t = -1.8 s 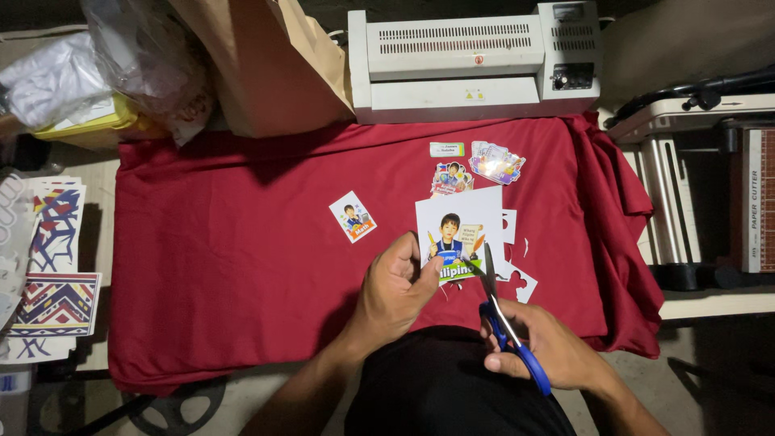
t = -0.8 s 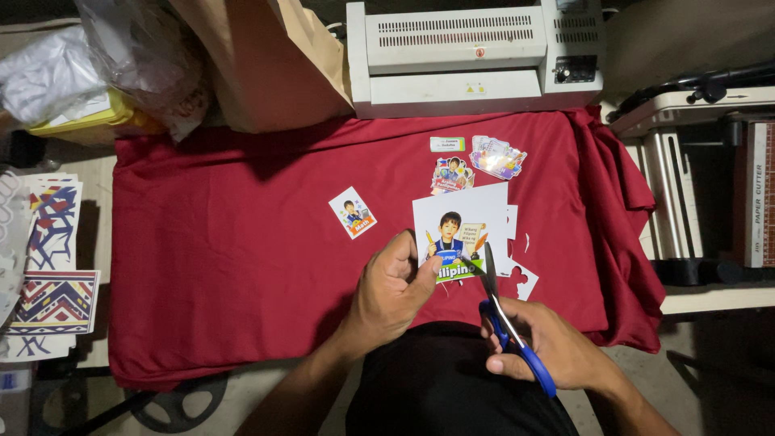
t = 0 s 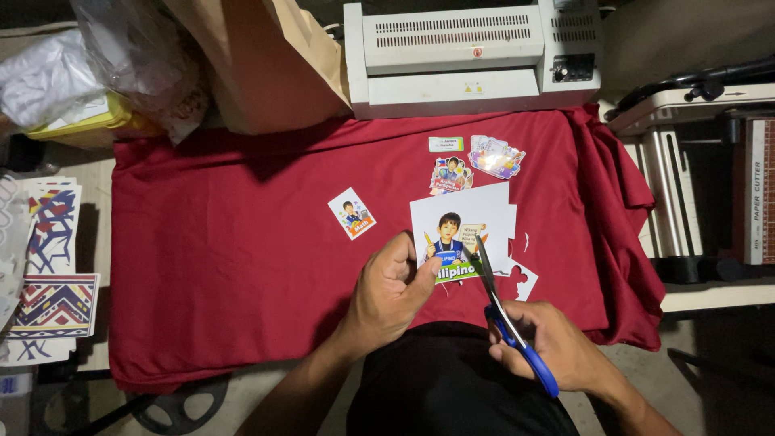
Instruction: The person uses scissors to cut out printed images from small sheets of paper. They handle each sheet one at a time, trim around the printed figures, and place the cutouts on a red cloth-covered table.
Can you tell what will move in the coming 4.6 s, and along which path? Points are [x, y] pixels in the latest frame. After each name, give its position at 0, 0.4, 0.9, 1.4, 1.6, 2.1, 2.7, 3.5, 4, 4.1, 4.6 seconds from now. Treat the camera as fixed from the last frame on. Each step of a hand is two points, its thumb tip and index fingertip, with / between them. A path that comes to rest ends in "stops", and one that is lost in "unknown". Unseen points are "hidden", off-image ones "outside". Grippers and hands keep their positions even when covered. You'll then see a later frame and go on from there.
printed sheet with boy and green Filipino banner: [459, 233] [464, 241] [460, 242] [461, 236] [472, 223] [499, 235] [500, 235] [503, 237] [480, 240] [479, 242] [490, 244]
left hand: [436, 263]/[440, 258] [445, 274]/[451, 260] [448, 280]/[450, 262] [465, 290]/[457, 267] [445, 261]/[442, 254] [454, 253]/[448, 252] [458, 252]/[450, 255] [465, 263]/[458, 259] [470, 281]/[474, 271] [471, 283]/[473, 275] [465, 278]/[470, 273]
right hand: [494, 356]/[502, 346] [487, 362]/[488, 339] [482, 353]/[483, 336] [475, 341]/[479, 336] [477, 351]/[482, 343] [486, 367]/[488, 347] [490, 360]/[493, 347] [489, 364]/[489, 344] [481, 354]/[475, 329] [478, 350]/[472, 317] [501, 358]/[502, 344]

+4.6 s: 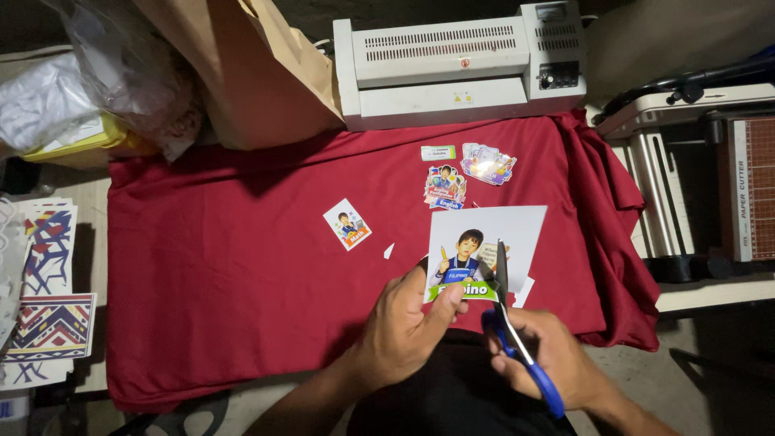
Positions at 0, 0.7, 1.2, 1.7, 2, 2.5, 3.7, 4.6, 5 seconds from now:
printed sheet with boy and green Filipino banner: [480, 253] [480, 259] [465, 271] [475, 278] [477, 281] [472, 281] [472, 278] [487, 245] [488, 250]
left hand: [457, 287]/[462, 282] [462, 297]/[465, 287] [456, 281]/[463, 282] [474, 290]/[485, 293] [477, 292]/[488, 295] [470, 290]/[471, 300] [474, 305]/[487, 300] [449, 262]/[432, 264] [453, 264]/[436, 265]
right hand: [497, 364]/[498, 351] [502, 372]/[506, 362] [511, 381]/[514, 367] [490, 378]/[488, 359] [481, 370]/[479, 354] [490, 367]/[486, 355] [509, 370]/[514, 366] [505, 373]/[510, 353] [508, 370]/[513, 353]

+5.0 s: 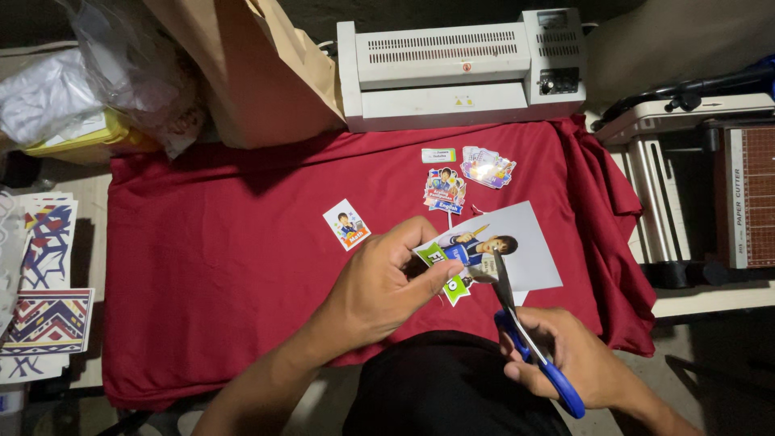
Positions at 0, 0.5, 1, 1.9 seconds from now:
printed sheet with boy and green Filipino banner: [490, 253] [491, 254] [501, 261] [506, 270]
right hand: [508, 373]/[512, 356] [509, 372]/[517, 359] [517, 374]/[529, 367] [528, 384]/[540, 372]

